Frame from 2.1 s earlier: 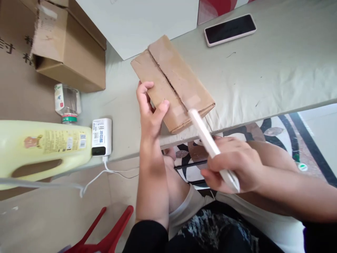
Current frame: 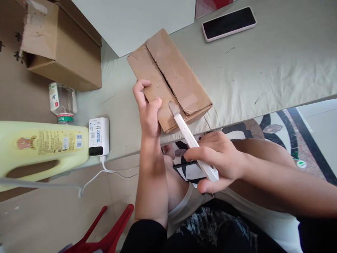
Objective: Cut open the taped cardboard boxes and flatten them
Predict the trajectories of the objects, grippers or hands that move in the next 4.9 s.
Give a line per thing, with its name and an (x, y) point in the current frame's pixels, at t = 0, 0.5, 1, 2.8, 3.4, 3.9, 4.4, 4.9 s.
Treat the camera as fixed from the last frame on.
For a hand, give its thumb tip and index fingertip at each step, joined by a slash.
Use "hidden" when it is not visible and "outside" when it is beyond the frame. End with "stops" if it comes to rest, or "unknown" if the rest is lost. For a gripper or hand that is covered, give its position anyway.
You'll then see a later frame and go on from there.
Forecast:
small brown cardboard box: (170, 81) (171, 81) (171, 81) (169, 81) (168, 81) (168, 81) (155, 83) (173, 76)
white utility knife: (193, 142) (195, 142) (196, 149) (256, 56) (208, 75) (208, 75) (208, 75) hidden
right hand: (198, 196)/(185, 161) (188, 161)/(188, 158) (191, 158)/(191, 161) (211, 96)/(227, 72) unknown

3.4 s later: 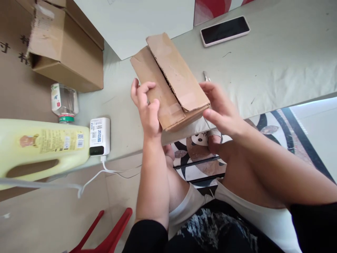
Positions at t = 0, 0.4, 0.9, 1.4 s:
small brown cardboard box: (170, 80) (170, 80) (157, 83) (174, 76)

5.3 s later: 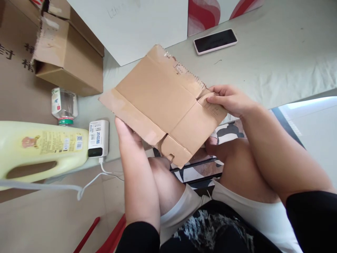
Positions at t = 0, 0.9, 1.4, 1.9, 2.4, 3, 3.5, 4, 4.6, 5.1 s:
small brown cardboard box: (163, 104) (181, 46) (225, 25) (270, 4) stops
brown cardboard box with torn flaps: (69, 55) (69, 55) (69, 55) (69, 55) (69, 55) (69, 55) (73, 65) (86, 61) (163, 104) (162, 108)
left hand: (110, 102)/(135, 102) (96, 105)/(120, 101) (105, 102)/(123, 101) (109, 97)/(125, 100) (96, 111)/(110, 114) (89, 124)/(95, 125) (86, 126)/(94, 127) (79, 131)/(90, 130) (77, 119)/(86, 104) (84, 115)/(112, 115)
right hand: (204, 99)/(203, 97) (233, 75)/(227, 82) unknown

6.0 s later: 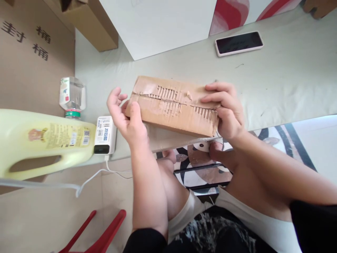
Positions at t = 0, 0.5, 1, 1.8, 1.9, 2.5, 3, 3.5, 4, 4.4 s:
white utility knife: (225, 88) (225, 88) (225, 88) (225, 88) (225, 88) (225, 88) (225, 88) (225, 88) (225, 88) (240, 95)
brown cardboard box with torn flaps: (175, 105) (159, 92) (155, 54) (170, 103) (169, 109) (176, 103) (190, 103) (200, 104) stops
left hand: (135, 106)/(120, 88) (114, 111)/(114, 99) (134, 99)/(152, 103) (147, 115)/(139, 97) unknown
right hand: (220, 109)/(201, 102) (216, 95)/(199, 91) (206, 119)/(188, 95) (221, 123)/(205, 119) (217, 127)/(205, 125) (219, 118)/(211, 116) (240, 113)/(228, 115) (275, 101)/(258, 94) (226, 113)/(221, 107) (228, 113)/(227, 109)

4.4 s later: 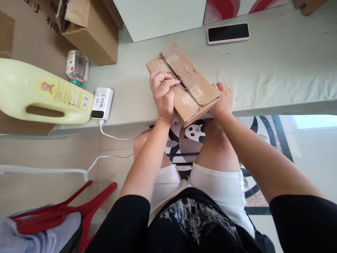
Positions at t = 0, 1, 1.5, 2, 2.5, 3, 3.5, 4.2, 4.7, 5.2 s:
white utility knife: (212, 77) (243, 96) (221, 136) (206, 123) (205, 120) (210, 120) (213, 123) (228, 129) (227, 130) (265, 110)
left hand: (171, 92)/(179, 87) (170, 90)/(179, 86) (169, 91)/(179, 86) (169, 91)/(179, 86) (169, 91)/(179, 86) (169, 91)/(180, 87) (169, 91)/(180, 87) (169, 91)/(179, 87) (170, 92)/(179, 86) (160, 96)/(171, 91)
right hand: (207, 97)/(207, 94) (232, 118)/(248, 104) (202, 145)/(206, 144) (197, 128)/(190, 126) (197, 124)/(192, 121) (199, 121)/(195, 120) (204, 122)/(200, 123) (215, 129)/(213, 126) (213, 128)/(210, 126) (246, 122)/(237, 120)

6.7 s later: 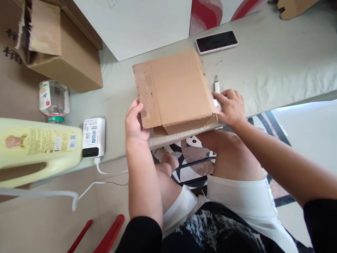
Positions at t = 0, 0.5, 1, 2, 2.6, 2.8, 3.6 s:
brown cardboard box with torn flaps: (176, 91) (181, 97) (174, 98) (179, 96) (185, 100) (184, 115) (165, 92)
left hand: (142, 103)/(146, 98) (160, 118)/(155, 101) (146, 112)/(145, 103) (145, 113)/(146, 106) (131, 107)/(140, 102) unknown
right hand: (211, 106)/(211, 94) (212, 106)/(211, 96) (218, 103)/(215, 97) (196, 126)/(198, 115) (231, 110)/(227, 120) (242, 126)/(240, 140) (224, 125)/(223, 123)

